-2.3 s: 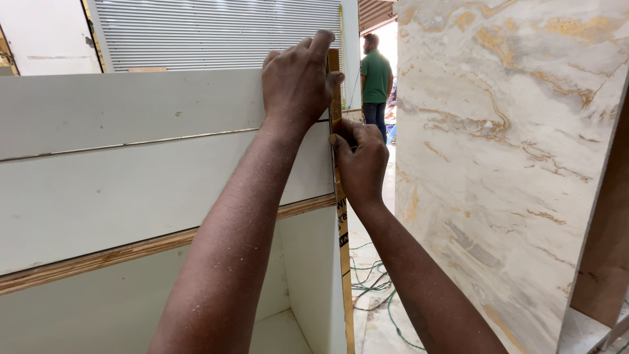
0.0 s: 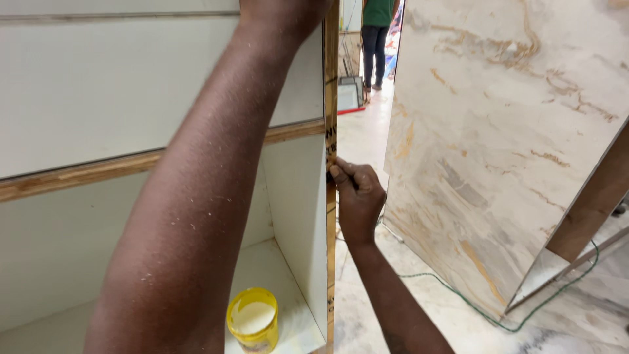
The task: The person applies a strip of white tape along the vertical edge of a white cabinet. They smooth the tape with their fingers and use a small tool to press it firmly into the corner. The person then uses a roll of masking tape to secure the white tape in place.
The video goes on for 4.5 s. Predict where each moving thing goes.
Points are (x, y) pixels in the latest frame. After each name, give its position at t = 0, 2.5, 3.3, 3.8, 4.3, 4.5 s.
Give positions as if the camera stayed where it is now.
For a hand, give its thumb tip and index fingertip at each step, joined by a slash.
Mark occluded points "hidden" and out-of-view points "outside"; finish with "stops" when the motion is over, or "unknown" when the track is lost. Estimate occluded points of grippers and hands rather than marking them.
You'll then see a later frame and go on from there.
long tan edge-banding strip with black print: (331, 157) (340, 219) (355, 212) (344, 202) (339, 189) (338, 186)
right hand: (333, 168)/(338, 161) (342, 242)/(342, 241) (351, 319)/(349, 301) (347, 317)/(345, 298) (342, 320)/(343, 304) (341, 319)/(343, 301)

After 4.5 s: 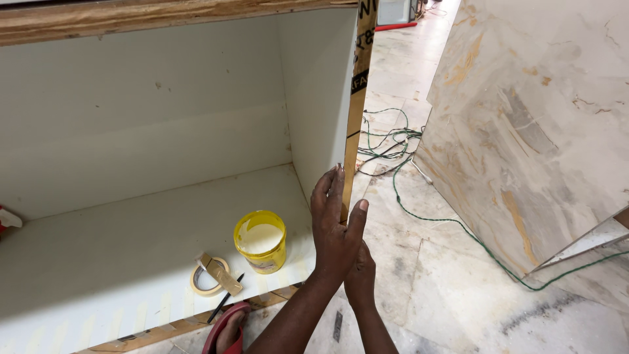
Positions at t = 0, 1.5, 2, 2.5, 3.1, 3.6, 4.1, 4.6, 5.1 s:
left hand: (363, 204)/(339, 171) (348, 206)/(336, 178) (346, 175)/(326, 152) (350, 133)/(323, 99) (345, 150)/(329, 118) (339, 166)/(329, 137) (348, 184)/(340, 150) (349, 185)/(335, 146) (348, 193)/(339, 158)

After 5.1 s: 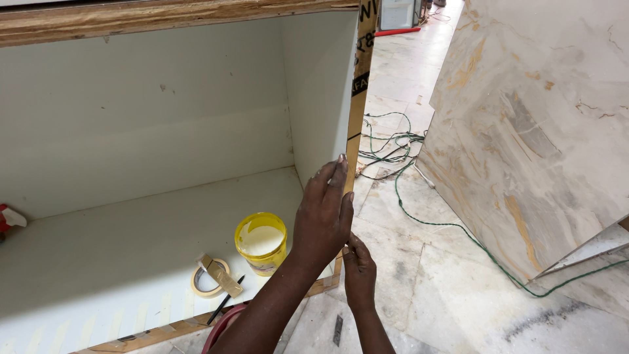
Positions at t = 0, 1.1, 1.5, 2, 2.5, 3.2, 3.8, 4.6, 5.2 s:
long tan edge-banding strip with black print: (358, 106) (349, 100) (349, 96) (350, 99) (336, 118) (317, 116) (327, 116) (336, 102) (338, 95)
left hand: (349, 198)/(342, 163) (337, 125)/(320, 73) (342, 115)/(334, 58) (327, 175)/(331, 144) (339, 200)/(329, 197) (340, 199)/(321, 183) (341, 198)/(333, 177) (340, 168)/(341, 153) (342, 165)/(338, 145)
right hand: (346, 248)/(347, 232) (340, 245)/(348, 223) (336, 207)/(347, 181) (336, 214)/(346, 184) (349, 221)/(350, 198) (350, 217)/(355, 203) (363, 196)/(363, 180) (352, 169)/(355, 156) (352, 166)/(354, 153)

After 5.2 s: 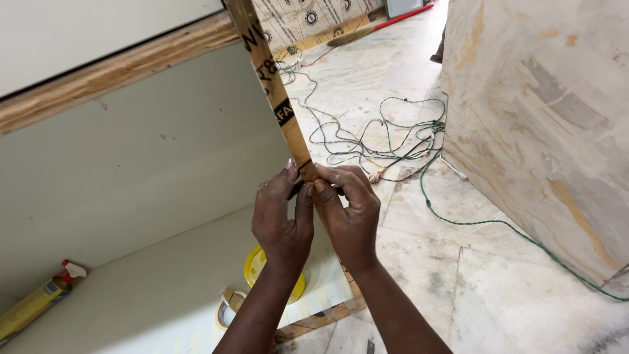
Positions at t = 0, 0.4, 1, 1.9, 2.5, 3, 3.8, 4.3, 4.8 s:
long tan edge-banding strip with black print: (283, 113) (289, 123) (296, 119) (286, 159) (253, 210) (244, 237) (229, 234) outside outside
left hand: (306, 185)/(292, 166) (293, 175)/(275, 152) (280, 165)/(273, 149) (324, 243)/(303, 229) (343, 287)/(330, 277) (344, 307)/(339, 302) (349, 310)/(344, 303) (329, 333)/(329, 337) outside/(287, 345)
right hand: (320, 184)/(318, 170) (305, 171)/(305, 156) (306, 163)/(310, 154) (333, 246)/(340, 246) (350, 283)/(354, 282) (355, 298)/(357, 293) (359, 304)/(360, 300) (371, 310)/(373, 308) outside/(295, 316)

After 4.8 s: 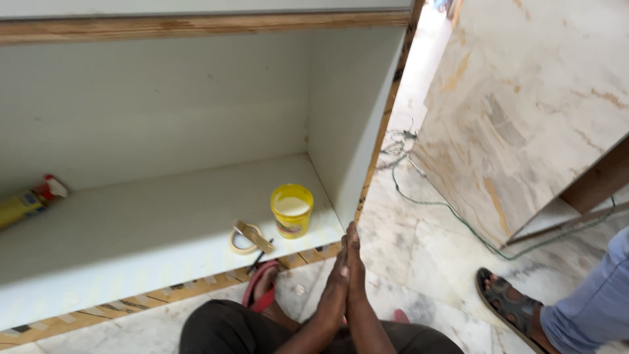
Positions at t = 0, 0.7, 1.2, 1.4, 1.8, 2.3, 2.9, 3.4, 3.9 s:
left hand: (340, 263)/(342, 244) (353, 235)/(341, 211) (295, 233)/(298, 205) (243, 207)/(235, 199) (215, 176)/(208, 194) outside outside outside outside
right hand: (353, 241)/(348, 228) (355, 233)/(342, 210) (301, 267)/(281, 243) (245, 295)/(249, 268) (311, 170)/(324, 192) (237, 285)/(245, 286) outside outside outside

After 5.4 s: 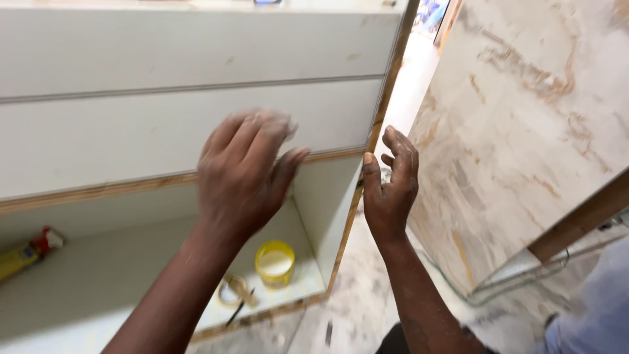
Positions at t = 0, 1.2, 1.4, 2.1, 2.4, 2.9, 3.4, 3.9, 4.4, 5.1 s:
long tan edge-banding strip with black print: (365, 169) (368, 155) (366, 151) (367, 151) (368, 151) (370, 149) (371, 149) (370, 142) (372, 140) (378, 137)
left hand: (304, 147)/(288, 131) (419, 10)/outside (421, 8)/outside (419, 7)/outside (417, 9)/outside (420, 8)/outside (418, 15)/outside (423, 1)/(402, 1) outside (402, 7)/(401, 2)
right hand: (367, 155)/(387, 131) (391, 75)/(404, 49) (391, 75)/(402, 50) (390, 77)/(400, 53) (390, 78)/(399, 53) (391, 79)/(400, 53) (388, 78)/(401, 51) (389, 69)/(394, 50) (387, 68)/(392, 49) (392, 66)/(400, 40)

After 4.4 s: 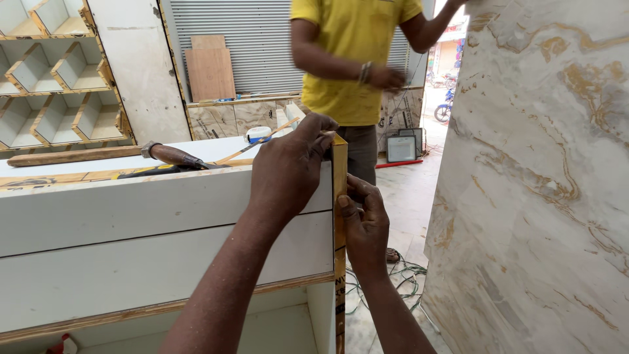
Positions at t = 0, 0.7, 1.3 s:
left hand: (332, 141)/(331, 135) (337, 152)/(334, 148) (335, 158)/(331, 141)
right hand: (341, 198)/(347, 177) (343, 200)/(349, 173) (356, 189)/(359, 163)

